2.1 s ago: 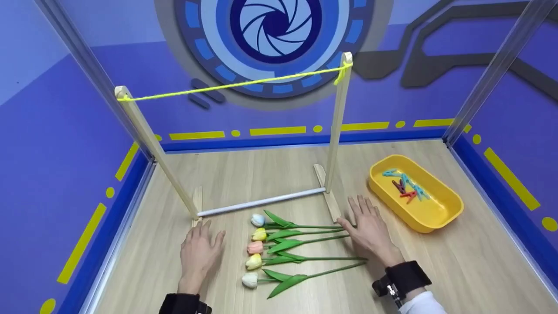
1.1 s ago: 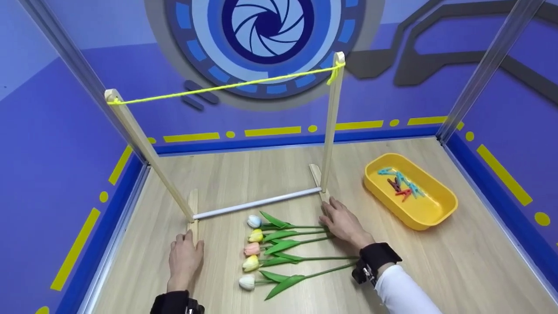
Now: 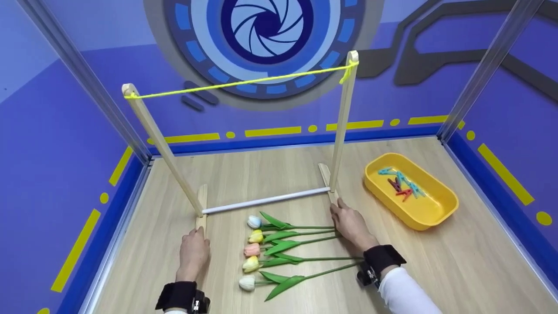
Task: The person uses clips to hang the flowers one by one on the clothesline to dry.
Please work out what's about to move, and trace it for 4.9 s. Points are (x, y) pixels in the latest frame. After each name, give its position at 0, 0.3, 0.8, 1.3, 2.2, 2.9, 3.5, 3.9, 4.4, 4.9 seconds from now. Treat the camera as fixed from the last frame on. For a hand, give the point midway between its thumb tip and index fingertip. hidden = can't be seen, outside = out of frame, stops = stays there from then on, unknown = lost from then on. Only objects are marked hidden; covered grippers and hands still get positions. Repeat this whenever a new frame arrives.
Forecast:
wooden rack with yellow clothesline: (266, 200) (271, 199) (280, 197) (285, 197) stops
yellow plastic tray: (411, 192) (411, 192) (411, 192) (411, 192) (411, 192) (410, 190) (412, 198) (406, 200) stops
light blue clip: (415, 190) (415, 190) (415, 190) (415, 190) (415, 190) (415, 190) (415, 190) (415, 190) (415, 190) (404, 199)
left hand: (208, 236) (212, 232) (221, 229) (226, 227) stops
right hand: (334, 212) (339, 213) (348, 216) (353, 217) (367, 207) (399, 209) (392, 212) (384, 213) (380, 210) (411, 212)

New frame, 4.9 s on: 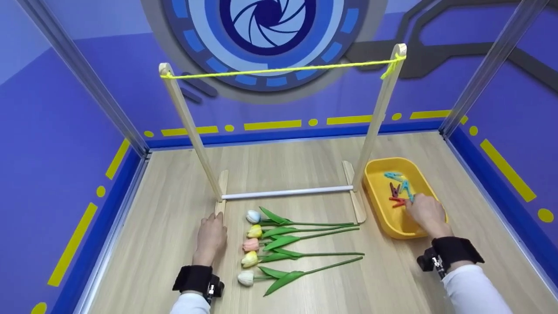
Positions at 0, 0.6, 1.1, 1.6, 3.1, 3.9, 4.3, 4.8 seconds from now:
light blue clip: (411, 198) (411, 197) (412, 196) (381, 183) (320, 211) stops
left hand: (227, 222) (228, 218) (245, 209) (285, 209) (319, 215) (318, 217) (317, 217) (312, 216)
right hand: (412, 208) (415, 211) (418, 211) (389, 192) (325, 218) stops

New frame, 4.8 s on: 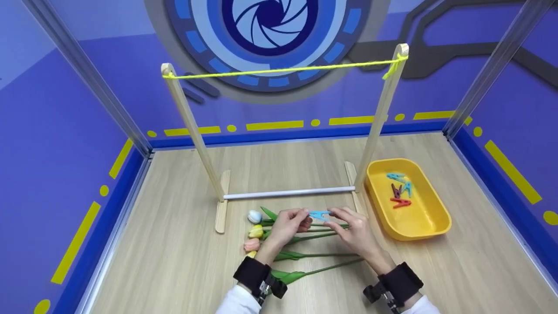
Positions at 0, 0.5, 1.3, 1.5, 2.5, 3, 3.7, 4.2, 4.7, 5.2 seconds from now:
light blue clip: (319, 215) (325, 215) (330, 216) (333, 215) (332, 217) stops
pale blue tulip: (275, 220) (275, 220) (285, 222) (286, 221) (286, 221) (286, 214) (284, 199) (274, 189) (255, 177) (234, 159)
left hand: (314, 217) (306, 216) (302, 223) (303, 224) (301, 225) (303, 218) (299, 203) (287, 190) (264, 182) (245, 167)
right hand: (329, 220) (336, 219) (341, 223) stops

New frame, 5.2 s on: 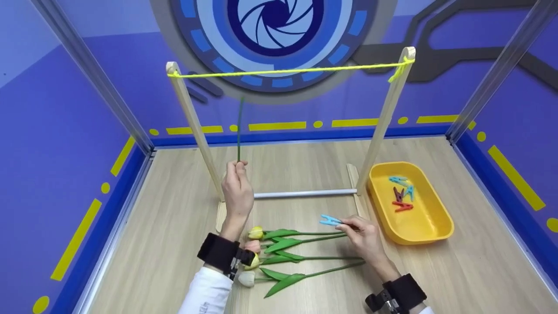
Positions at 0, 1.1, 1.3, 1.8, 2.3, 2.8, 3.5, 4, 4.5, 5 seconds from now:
light blue clip: (330, 221) (330, 222) (330, 221) (327, 209) (321, 184) (308, 156) (280, 128) (264, 102) (236, 75) (227, 71)
pale blue tulip: (239, 160) (222, 133) (221, 131) (219, 132) (220, 133) (221, 133) (220, 134) (221, 134) stops
left hand: (248, 168) (233, 140) (233, 138) (231, 138) (230, 139) (232, 139) (230, 140) (231, 140) stops
right hand: (340, 227) (341, 228) (339, 226) (336, 212) (333, 186) (321, 158) (293, 130) (276, 103) (250, 76) (240, 71)

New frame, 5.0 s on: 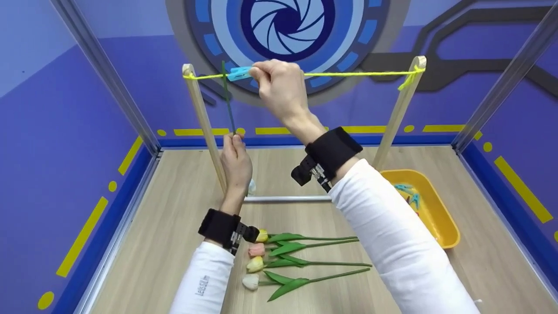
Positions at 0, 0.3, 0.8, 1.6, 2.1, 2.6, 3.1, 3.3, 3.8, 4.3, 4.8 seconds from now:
light blue clip: (240, 74) (236, 76) (230, 84) stops
left hand: (244, 140) (243, 141) (242, 142) (242, 142) (246, 145) (239, 156) (252, 171) (262, 176) (280, 188) (297, 201) (303, 209)
right hand: (254, 74) (250, 77) (242, 84) (251, 91) (276, 122) (302, 151) (333, 181) (346, 188) (381, 190) (404, 198) (400, 218)

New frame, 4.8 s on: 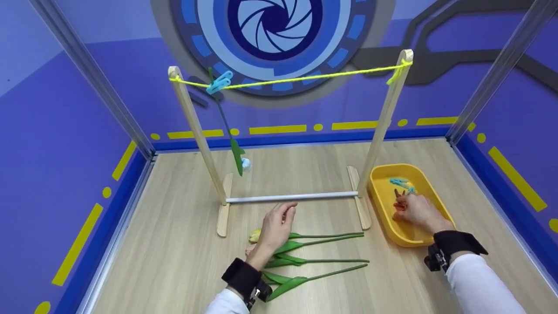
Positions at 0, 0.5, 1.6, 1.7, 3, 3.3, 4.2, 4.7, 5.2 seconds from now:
red clip: (399, 207) (398, 207) (373, 204) (362, 206) (332, 211) (329, 212) (323, 213) (322, 209) (319, 209)
left hand: (299, 208) (298, 210) (313, 211) (316, 211) (335, 213) (335, 215) (324, 214) (320, 214) (317, 215)
right hand: (396, 213) (395, 216) (374, 193) (365, 195) (335, 202) (335, 204) (330, 210) (338, 208) (334, 211)

